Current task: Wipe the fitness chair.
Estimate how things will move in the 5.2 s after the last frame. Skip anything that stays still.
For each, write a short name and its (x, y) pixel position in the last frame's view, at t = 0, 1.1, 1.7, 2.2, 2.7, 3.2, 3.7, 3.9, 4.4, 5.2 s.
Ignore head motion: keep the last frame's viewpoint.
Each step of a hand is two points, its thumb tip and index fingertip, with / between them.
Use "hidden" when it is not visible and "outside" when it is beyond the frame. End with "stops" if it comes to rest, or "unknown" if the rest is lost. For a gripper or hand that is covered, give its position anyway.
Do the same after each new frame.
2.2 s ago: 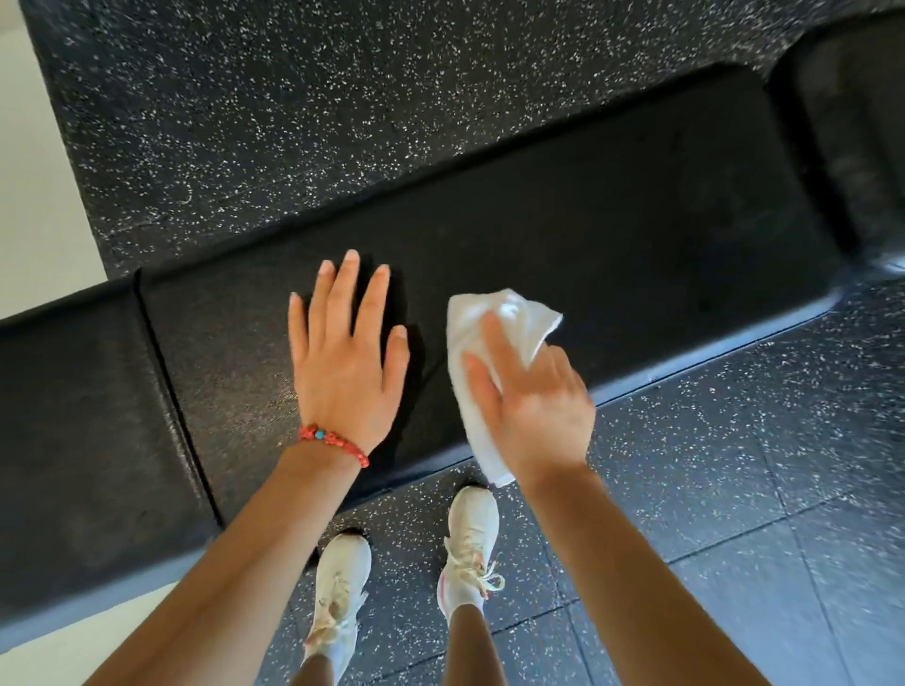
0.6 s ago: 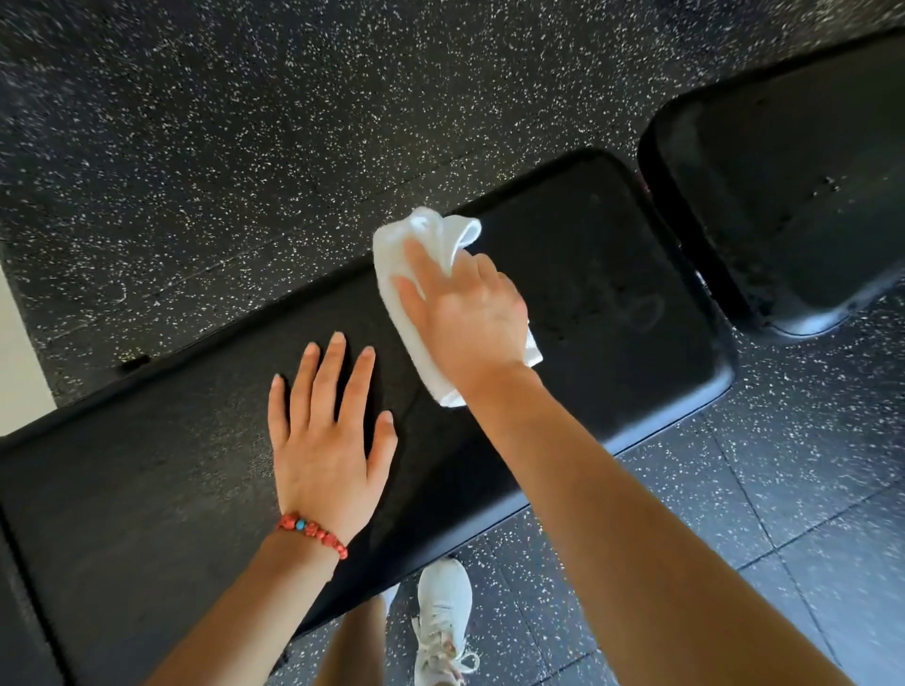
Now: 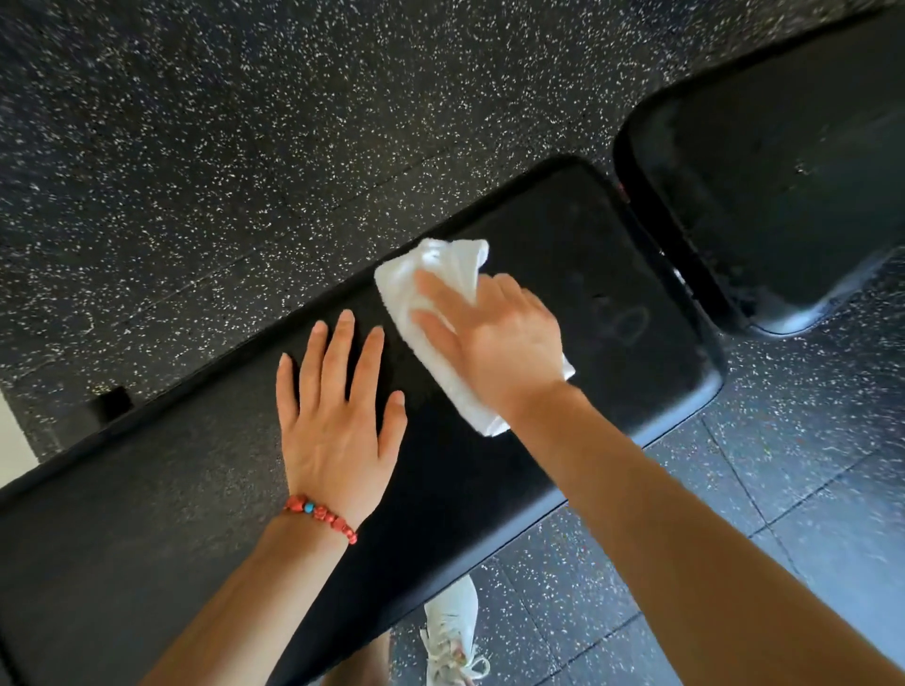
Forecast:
white cleaning cloth: (452, 325) (689, 382) (648, 360) (817, 316) (844, 190) (770, 168) (761, 123) (802, 108) (896, 75) outside
left hand: (389, 385)/(368, 330) (483, 366)/(473, 307) (480, 367)/(470, 309) (635, 315)/(624, 264) (657, 268)/(617, 222) (654, 264)/(613, 223) (666, 250)/(636, 204) (718, 186)/(695, 137) (753, 174)/(730, 119) (795, 193)/(770, 140)
right hand: (435, 309)/(441, 281) (679, 344)/(720, 330) (636, 320)/(653, 311) (827, 273)/(833, 249) (835, 153)/(851, 129) (758, 130)/(759, 110) (750, 98)/(766, 63) (795, 70)/(801, 51) (889, 35)/(901, 8) outside

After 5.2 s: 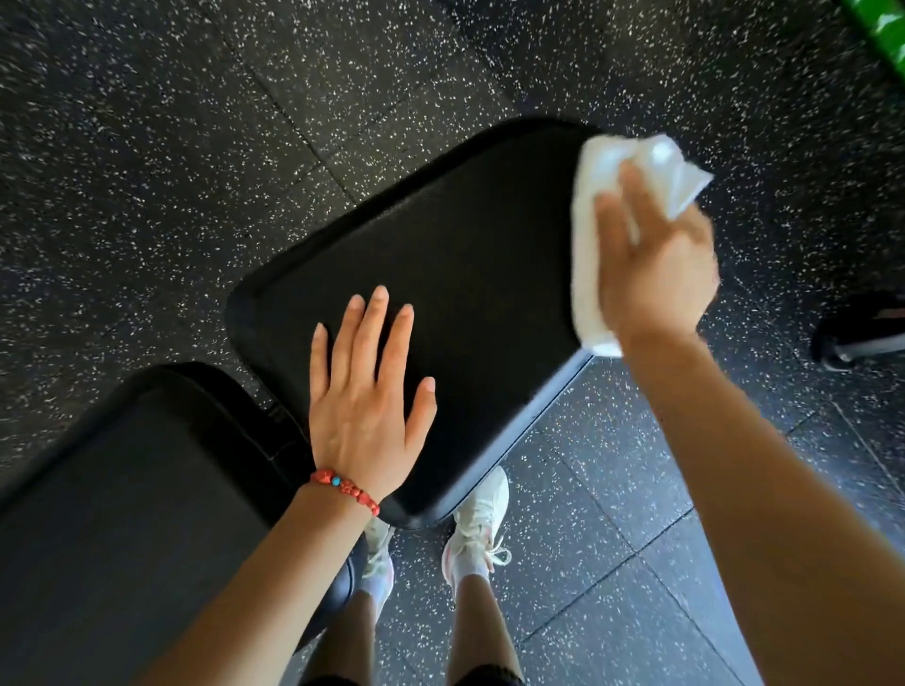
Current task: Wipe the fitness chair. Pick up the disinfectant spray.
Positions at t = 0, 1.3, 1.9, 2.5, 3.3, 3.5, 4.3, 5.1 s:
white cleaning cloth: (622, 233) (483, 639) hidden hidden hidden hidden hidden hidden
left hand: (421, 367)/(395, 303) (330, 570)/(326, 478) unknown
right hand: (595, 190)/(617, 155) (479, 598)/(517, 535) unknown

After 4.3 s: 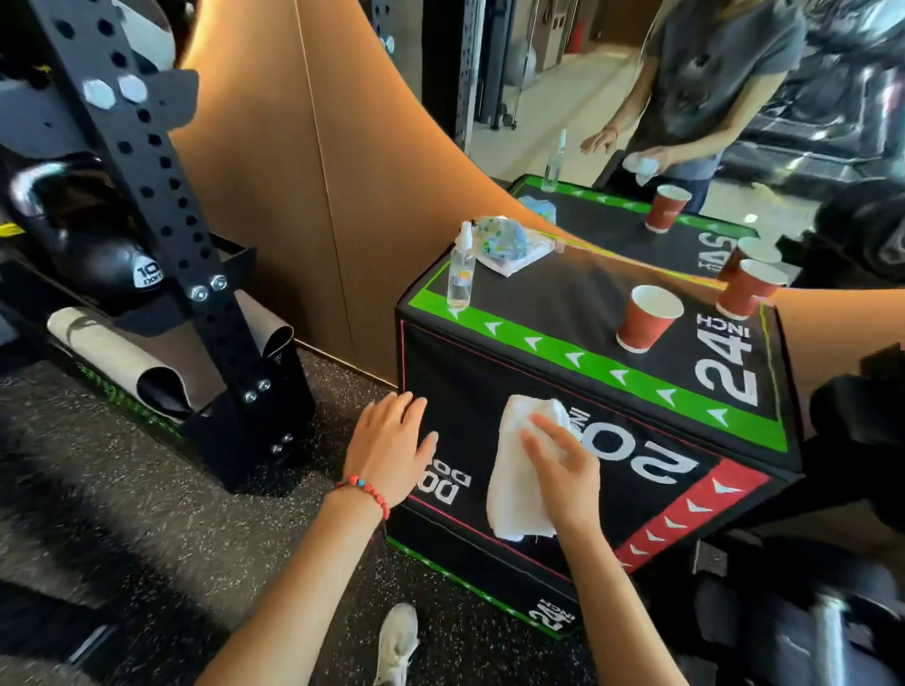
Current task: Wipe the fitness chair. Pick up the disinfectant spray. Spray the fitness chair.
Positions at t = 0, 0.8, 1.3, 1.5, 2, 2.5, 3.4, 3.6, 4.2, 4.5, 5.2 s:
white cleaning cloth: (526, 467) (508, 317) (511, 305) (504, 300) (450, 301) (338, 372) outside outside outside outside outside
small clear spray bottle: (461, 272) (461, 272) (460, 264) (447, 263) (380, 300) (256, 412) outside outside outside outside hidden
left hand: (434, 426)/(421, 390) (457, 275)/(442, 263) (479, 252)/(462, 253) (462, 253)/(450, 246) (387, 272)/(380, 284) (228, 371)/(247, 395) outside unknown
right hand: (528, 430)/(527, 413) (514, 295)/(518, 284) (518, 282)/(519, 273) (510, 277)/(511, 267) (450, 281)/(448, 265) (326, 349)/(318, 337) outside outside outside outside unknown

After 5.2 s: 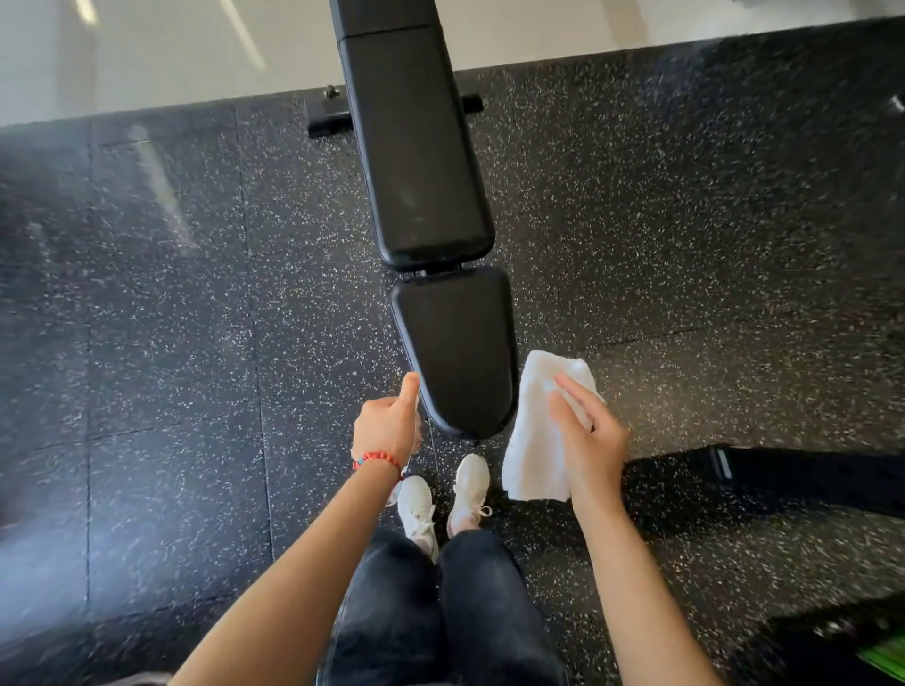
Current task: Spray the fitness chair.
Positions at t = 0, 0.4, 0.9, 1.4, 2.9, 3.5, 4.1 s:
white cleaning cloth: (544, 424) (559, 382) (508, 299) (412, 209) outside outside outside
left hand: (407, 370)/(416, 426) (401, 355)/(415, 408) (366, 266)/(377, 334) (303, 135)/(306, 204) outside outside outside
right hand: (551, 392)/(556, 373) (561, 349)/(567, 332) (513, 267)/(517, 249) (426, 184)/(437, 171) outside outside outside

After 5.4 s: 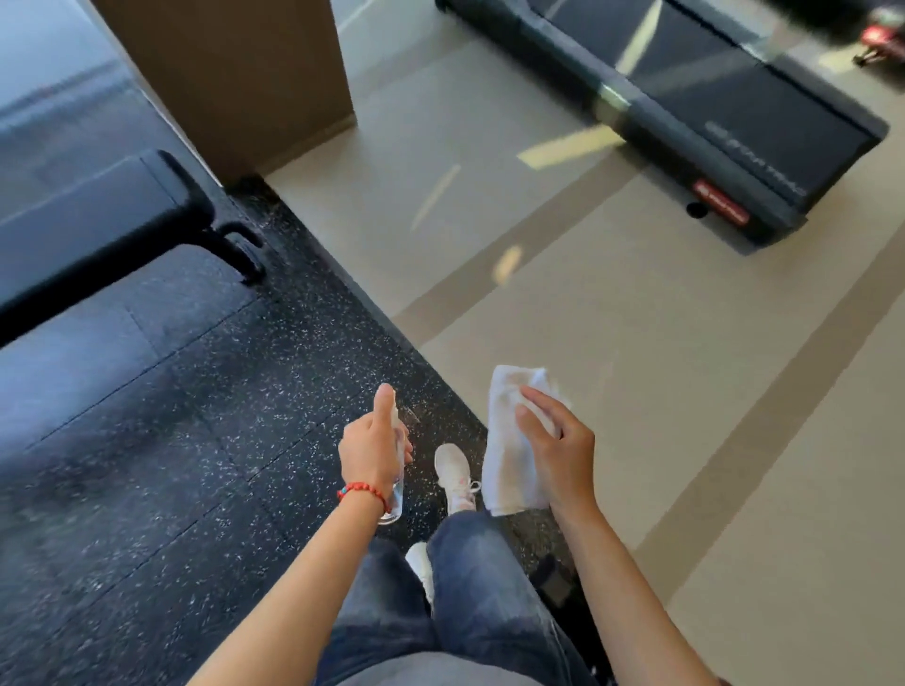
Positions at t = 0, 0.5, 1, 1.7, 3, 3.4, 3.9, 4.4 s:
white cleaning cloth: (516, 438) (398, 252) (235, 154) (109, 68) outside outside outside outside
small clear spray bottle: (397, 467) (295, 321) (138, 222) (32, 138) outside outside outside outside
left hand: (381, 381)/(409, 436) (238, 260)/(294, 298) (73, 166)/(138, 208) outside/(33, 130) outside outside outside outside
right hand: (517, 406)/(519, 383) (383, 227)/(377, 215) (221, 131)/(215, 120) (94, 53)/(87, 46) outside outside outside outside

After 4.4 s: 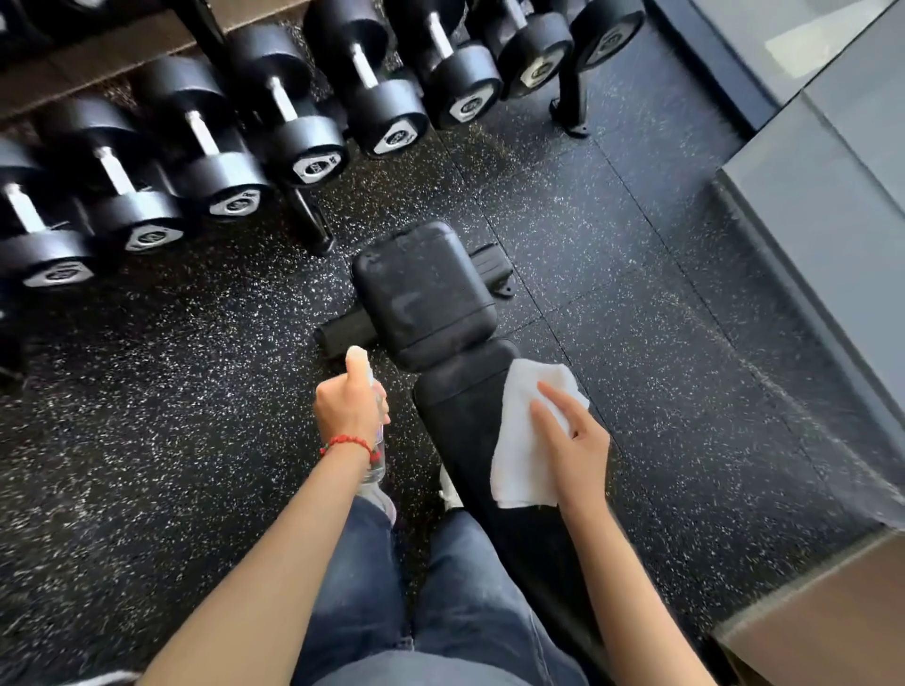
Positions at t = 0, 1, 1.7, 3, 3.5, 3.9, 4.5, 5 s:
white cleaning cloth: (530, 433) (200, 275) outside outside outside outside outside outside
small clear spray bottle: (378, 427) (86, 320) outside outside outside outside outside outside
left hand: (361, 347)/(387, 396) (66, 251)/(98, 291) outside outside outside outside outside outside
right hand: (534, 404)/(537, 382) (195, 246)/(194, 229) outside outside outside outside outside outside

